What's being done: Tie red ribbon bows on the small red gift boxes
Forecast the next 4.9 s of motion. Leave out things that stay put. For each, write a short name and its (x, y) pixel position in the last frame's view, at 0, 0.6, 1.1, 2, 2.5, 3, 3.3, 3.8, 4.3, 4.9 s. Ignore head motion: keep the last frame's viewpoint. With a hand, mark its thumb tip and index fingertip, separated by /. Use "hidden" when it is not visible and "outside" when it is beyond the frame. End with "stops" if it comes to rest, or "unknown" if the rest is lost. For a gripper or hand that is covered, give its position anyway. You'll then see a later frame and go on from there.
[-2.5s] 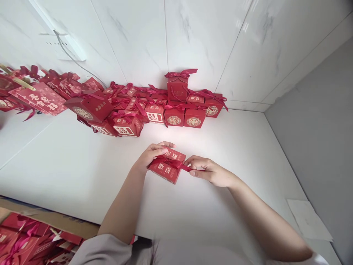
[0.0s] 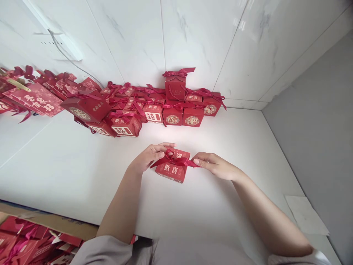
small red gift box with ribbon bow: (173, 165) (171, 164) (171, 164) (179, 157) (177, 157) (179, 154) stops
left hand: (167, 155)/(175, 154) (169, 155)/(170, 156) (166, 150)/(166, 157) (171, 143)/(178, 139) (173, 148)/(176, 145) (175, 147)/(177, 142) (174, 146)/(175, 145) (172, 144)/(176, 144) (182, 157)/(172, 158) (180, 151)/(169, 157)
right hand: (195, 161)/(194, 168) (181, 177)/(182, 153) (180, 152)/(181, 155) (191, 148)/(195, 151) (194, 156)/(198, 157) (187, 150)/(191, 153) (187, 151)/(193, 155) (189, 150)/(187, 154) (193, 150)/(189, 151) (186, 150)/(188, 156)

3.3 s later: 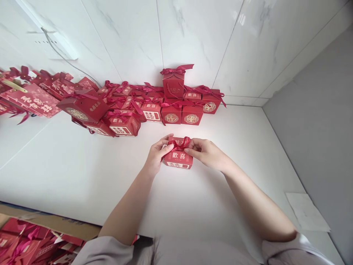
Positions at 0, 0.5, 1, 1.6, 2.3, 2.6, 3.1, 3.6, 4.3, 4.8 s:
left hand: (173, 145)/(174, 145) (171, 144)/(175, 144) (181, 156)/(171, 157) (179, 151)/(168, 157) (176, 148)/(168, 157) (176, 148)/(165, 156) (174, 145)/(173, 155) (172, 146)/(180, 144) (169, 142)/(174, 136) (167, 141)/(175, 136)
right hand: (186, 150)/(192, 154) (188, 150)/(186, 153) (192, 149)/(188, 150) (185, 149)/(187, 155) (183, 151)/(182, 153) (184, 152)/(182, 154) (184, 155)/(183, 154) (182, 153)/(182, 153) (185, 149)/(183, 150) (184, 148)/(185, 148)

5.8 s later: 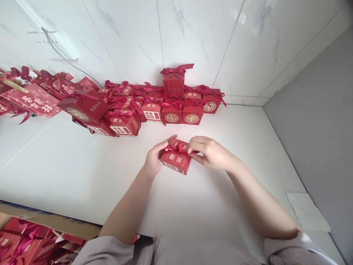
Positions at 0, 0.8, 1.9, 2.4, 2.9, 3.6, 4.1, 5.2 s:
small red gift box with ribbon bow: (176, 156) (176, 156) (175, 156) (176, 157) (177, 158) (178, 161) (178, 162) (184, 164)
left hand: (169, 142)/(176, 136) (171, 145)/(175, 149) (168, 146)/(162, 158) (170, 151)/(160, 160) (170, 150)/(163, 161) (173, 150)/(174, 160) (178, 158)/(174, 161) (180, 161)/(180, 160)
right hand: (192, 153)/(190, 156) (184, 147)/(182, 154) (185, 149)/(183, 156) (185, 150)/(187, 157) (188, 148)/(182, 153) (186, 146)/(178, 148) (184, 145)/(182, 152) (203, 168)/(211, 173)

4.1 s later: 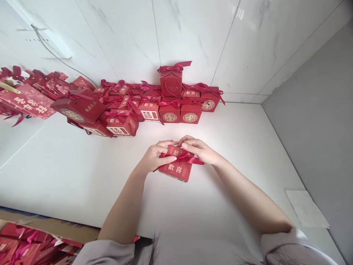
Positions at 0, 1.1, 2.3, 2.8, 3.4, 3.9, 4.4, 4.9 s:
small red gift box with ribbon bow: (176, 163) (183, 165) (175, 153) (174, 152) (175, 152) (177, 153) (175, 154) (173, 159)
left hand: (177, 159)/(173, 162) (179, 162)/(179, 160) (156, 142)/(157, 146) (166, 166)/(160, 178) (167, 149)/(169, 148) (171, 151)/(171, 150) (174, 158)/(173, 143) (169, 160)/(169, 137)
right hand: (182, 145)/(181, 153) (202, 169)/(210, 173) (191, 153)/(190, 158) (177, 164)/(182, 173) (178, 167)/(184, 173) (187, 168)/(193, 178) (189, 172)/(196, 176) (197, 159)/(193, 151)

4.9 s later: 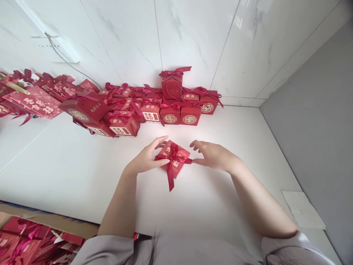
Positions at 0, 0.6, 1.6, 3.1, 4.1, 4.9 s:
small red gift box with ribbon bow: (173, 158) (176, 158) (171, 138) (185, 154) (190, 164) (191, 165)
left hand: (168, 159)/(169, 137) (167, 150)/(173, 139) (178, 152)/(154, 131) (182, 166)/(177, 136) (178, 170)/(176, 155) (183, 170)/(183, 166)
right hand: (195, 159)/(192, 151) (184, 170)/(173, 173) (179, 159)/(185, 151) (196, 138)/(198, 136) (198, 147)/(195, 152) (196, 156)/(199, 161)

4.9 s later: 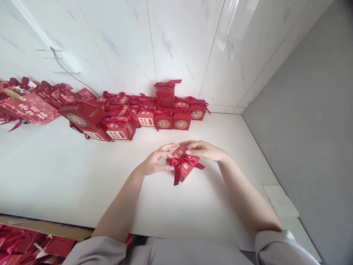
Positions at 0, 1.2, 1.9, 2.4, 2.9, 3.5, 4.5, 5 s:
small red gift box with ribbon bow: (182, 163) (176, 164) (177, 165) (175, 162) (175, 163) (174, 165) (174, 152) (176, 153)
left hand: (175, 168)/(175, 165) (176, 160)/(174, 163) (175, 158)/(168, 164) (167, 149)/(168, 163) (175, 162)/(175, 164) (166, 151)/(164, 163) (164, 155)/(164, 140) (172, 162)/(167, 138)
right hand: (186, 153)/(190, 159) (180, 152)/(178, 159) (177, 147)/(175, 155) (180, 151)/(178, 158) (177, 147)/(173, 154) (181, 144)/(173, 146) (178, 165)/(185, 138) (178, 164)/(187, 137)

